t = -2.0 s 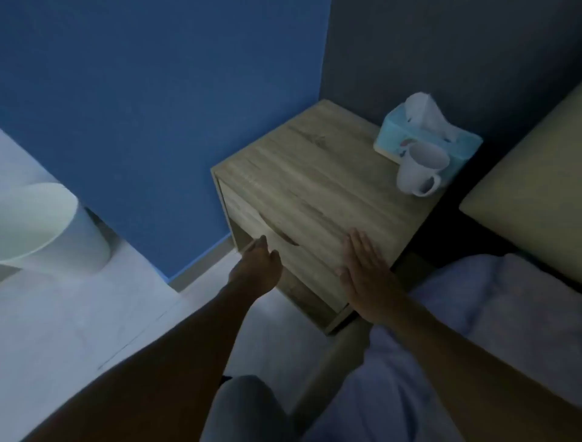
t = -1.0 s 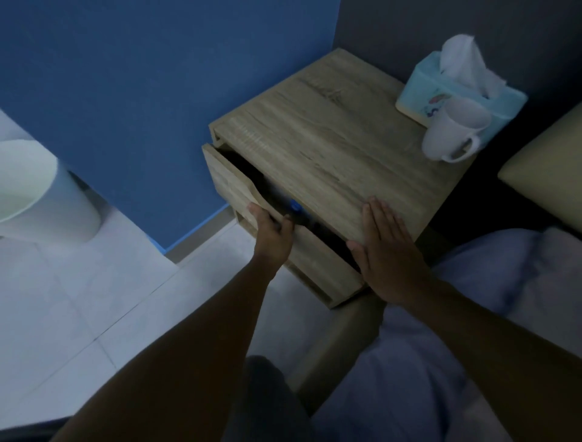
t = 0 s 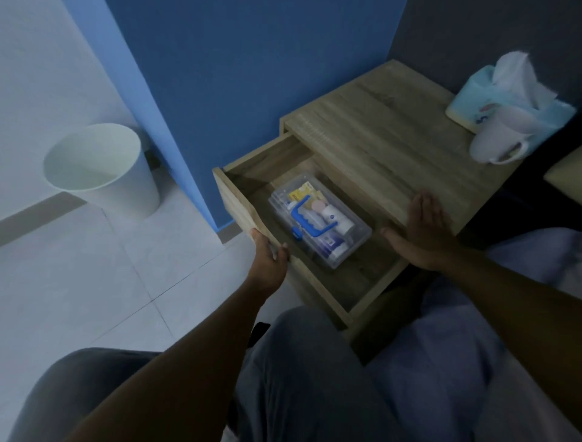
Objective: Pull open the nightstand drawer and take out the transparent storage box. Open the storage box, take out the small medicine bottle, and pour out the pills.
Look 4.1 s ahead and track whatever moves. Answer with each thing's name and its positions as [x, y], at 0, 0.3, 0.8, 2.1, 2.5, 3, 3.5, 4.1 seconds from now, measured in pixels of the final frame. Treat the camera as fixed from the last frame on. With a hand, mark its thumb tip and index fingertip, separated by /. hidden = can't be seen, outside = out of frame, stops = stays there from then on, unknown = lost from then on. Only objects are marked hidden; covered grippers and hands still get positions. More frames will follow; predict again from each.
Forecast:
wooden nightstand drawer: [305, 237] [321, 238] stops
clear storage box with blue handle: [319, 221] [319, 221] [313, 219] [316, 139] [335, 115] [340, 112] stops
left hand: [289, 243]/[257, 223] [300, 241]/[259, 197] [305, 222]/[291, 207] [297, 94]/[269, 97] [309, 74]/[292, 79] [319, 75]/[302, 79] [323, 106]/[325, 119] [309, 122]/[306, 120]
right hand: [382, 227]/[418, 197] [343, 243]/[352, 208] [329, 261]/[346, 213] [339, 184]/[368, 111] [353, 140]/[376, 83] [354, 133]/[378, 86] [356, 122]/[368, 91] [351, 141]/[367, 93]

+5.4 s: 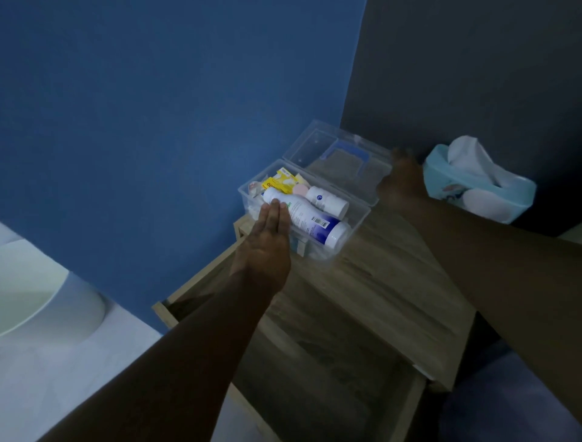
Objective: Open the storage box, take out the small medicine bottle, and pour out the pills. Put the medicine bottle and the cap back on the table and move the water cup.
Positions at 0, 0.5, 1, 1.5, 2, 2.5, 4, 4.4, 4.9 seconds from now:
small clear medicine bottle: [300, 193] [300, 193] [296, 192] [302, 180] [355, 208] [420, 256] [400, 283] [405, 270] [402, 267]
pink bottle cap: [300, 190] [300, 190] [295, 189] [301, 177] [355, 201] [435, 256] [464, 278] [447, 286] [442, 289]
left hand: [275, 242]/[280, 197] [275, 242]/[280, 198] [279, 241]/[278, 199] [279, 243]/[280, 199] [321, 197]/[338, 207] [402, 231]/[432, 255] [415, 289]/[401, 269] [414, 276]/[407, 259] [413, 272]/[400, 251]
right hand: [387, 184]/[398, 150] [356, 170]/[363, 147] [292, 192]/[288, 185] [306, 182]/[311, 182] [349, 209]/[356, 203] [437, 252]/[424, 247] [447, 285]/[461, 268] [440, 291]/[446, 280] [439, 301]/[447, 279]

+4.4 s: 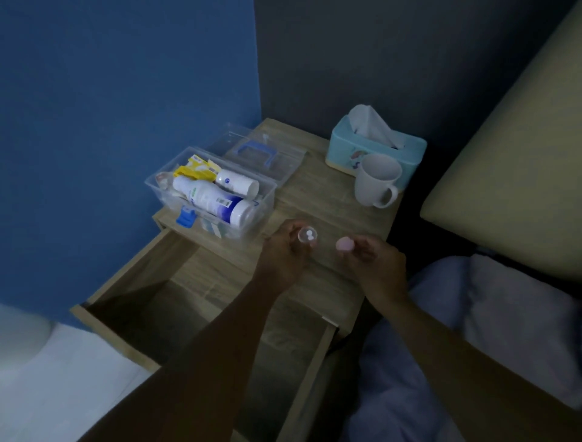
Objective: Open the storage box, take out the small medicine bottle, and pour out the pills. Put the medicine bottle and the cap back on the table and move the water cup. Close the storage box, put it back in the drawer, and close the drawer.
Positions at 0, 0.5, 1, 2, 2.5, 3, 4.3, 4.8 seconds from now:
white mug: [376, 180] [376, 180] [376, 180] [373, 178] [369, 177] [348, 190] [336, 204] [336, 204]
left hand: [314, 240]/[309, 226] [319, 236]/[309, 219] [297, 257]/[288, 232] [296, 264]/[290, 235] [296, 264]/[290, 236] [296, 265]/[289, 235] [183, 240]/[172, 204] [187, 237]/[173, 193]
right hand: [340, 249]/[347, 239] [345, 259]/[350, 238] [342, 261]/[351, 237] [358, 178]/[391, 152] [353, 177]/[390, 158] [330, 196]/[362, 165] [251, 198]/[265, 160] [281, 143]/[282, 152]

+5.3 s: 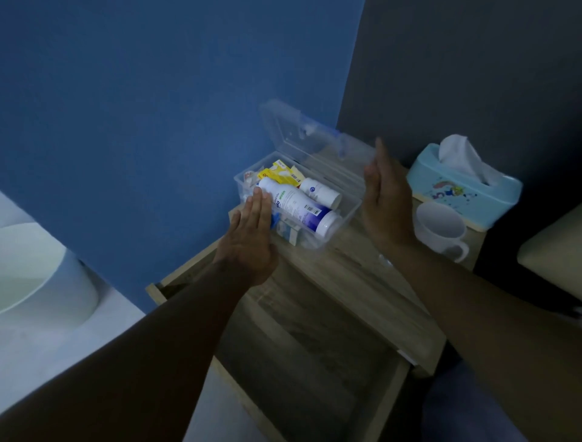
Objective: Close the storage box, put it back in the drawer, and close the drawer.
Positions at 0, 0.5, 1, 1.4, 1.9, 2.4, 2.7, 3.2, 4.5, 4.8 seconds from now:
clear storage box with blue handle: [298, 196] [295, 196] [293, 195] [293, 195] [295, 193] [295, 195] [289, 193] [298, 200] [288, 337] [287, 335]
left hand: [271, 240]/[265, 191] [268, 245]/[252, 206] [273, 223]/[260, 209] [272, 210]/[261, 200] unknown
right hand: [369, 166]/[378, 140] [328, 240]/[325, 213] [310, 220]/[309, 197] [309, 219]/[309, 197] [311, 219]/[308, 198] [310, 218]/[307, 196] [320, 208]/[333, 181] [333, 199]/[340, 208] [338, 369]/[345, 349] [327, 364]/[339, 343]

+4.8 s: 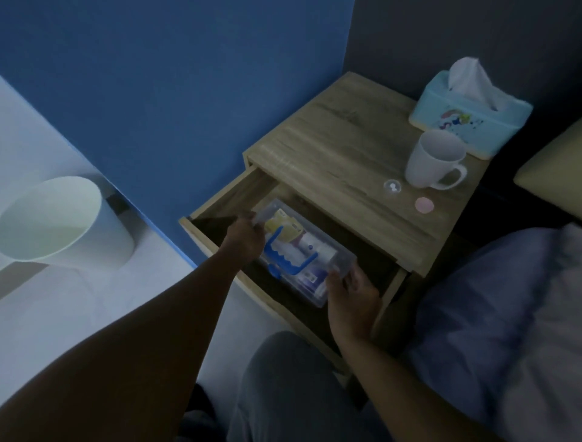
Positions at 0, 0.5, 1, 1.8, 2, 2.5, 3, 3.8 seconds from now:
wooden nightstand drawer: [296, 260] [296, 260] [296, 260] [286, 264] [284, 262] [291, 253] [308, 233] [315, 226]
left hand: [262, 222]/[259, 217] [262, 226]/[258, 216] [272, 235]/[253, 208] [266, 284]/[223, 259] [267, 284]/[231, 262] [288, 258]/[254, 242] [319, 224]/[286, 212] [317, 229]/[303, 216]
right hand: [334, 269]/[344, 255] [330, 268]/[336, 254] [327, 268]/[346, 249] [379, 265]/[388, 232] [392, 267]/[390, 235] [390, 256]/[390, 234] [395, 252]/[390, 232] [394, 252]/[387, 231]

